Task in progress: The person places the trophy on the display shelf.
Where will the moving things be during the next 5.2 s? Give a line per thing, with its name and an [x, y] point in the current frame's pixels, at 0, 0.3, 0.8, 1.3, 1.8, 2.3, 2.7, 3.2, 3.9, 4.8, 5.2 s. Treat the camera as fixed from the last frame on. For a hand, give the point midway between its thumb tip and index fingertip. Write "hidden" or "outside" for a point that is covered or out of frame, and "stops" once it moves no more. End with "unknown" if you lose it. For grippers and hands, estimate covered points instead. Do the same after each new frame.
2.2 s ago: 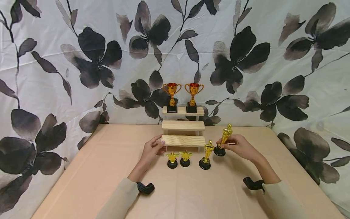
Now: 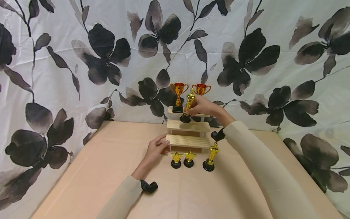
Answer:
gold statuette trophy: [188, 106] [183, 108] [179, 111] stops
right hand: [189, 112] [185, 114] [182, 116] [182, 117] [183, 119] [185, 117] [195, 115] [210, 118] [232, 135] [223, 152] [219, 157]

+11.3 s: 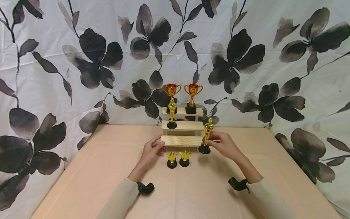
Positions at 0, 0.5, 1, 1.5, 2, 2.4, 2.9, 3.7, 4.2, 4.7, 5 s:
gold statuette trophy: [207, 136] [205, 131] [203, 125] [200, 121] [198, 117] [198, 114] [196, 114] [194, 114] stops
right hand: [208, 141] [207, 136] [205, 130] [202, 126] [201, 123] [200, 120] [199, 118] [196, 118] [196, 118] [196, 119] [200, 119]

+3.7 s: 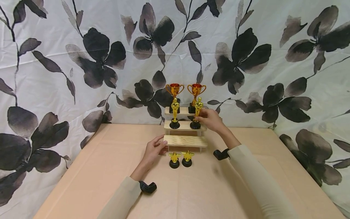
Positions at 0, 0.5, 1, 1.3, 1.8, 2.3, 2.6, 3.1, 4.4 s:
right hand: [199, 118] [199, 118] [199, 119] [203, 119] [209, 127] [205, 137] [203, 142] [198, 149] [192, 156]

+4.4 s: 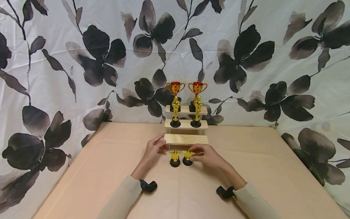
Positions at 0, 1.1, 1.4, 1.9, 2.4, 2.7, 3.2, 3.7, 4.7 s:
gold star trophy: [188, 158] [188, 158] [189, 157] [189, 156] [189, 156] [190, 155] [190, 154] [189, 150] [184, 142]
right hand: [193, 156] [192, 157] [193, 158] [193, 157] [193, 156] [194, 155] [194, 153] [193, 150] [188, 142]

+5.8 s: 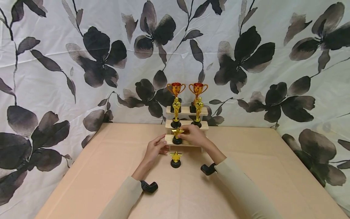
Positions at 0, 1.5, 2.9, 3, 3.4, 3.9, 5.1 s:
right hand: [182, 135] [185, 136] [191, 154] [190, 155] [185, 160] [182, 161] [179, 162]

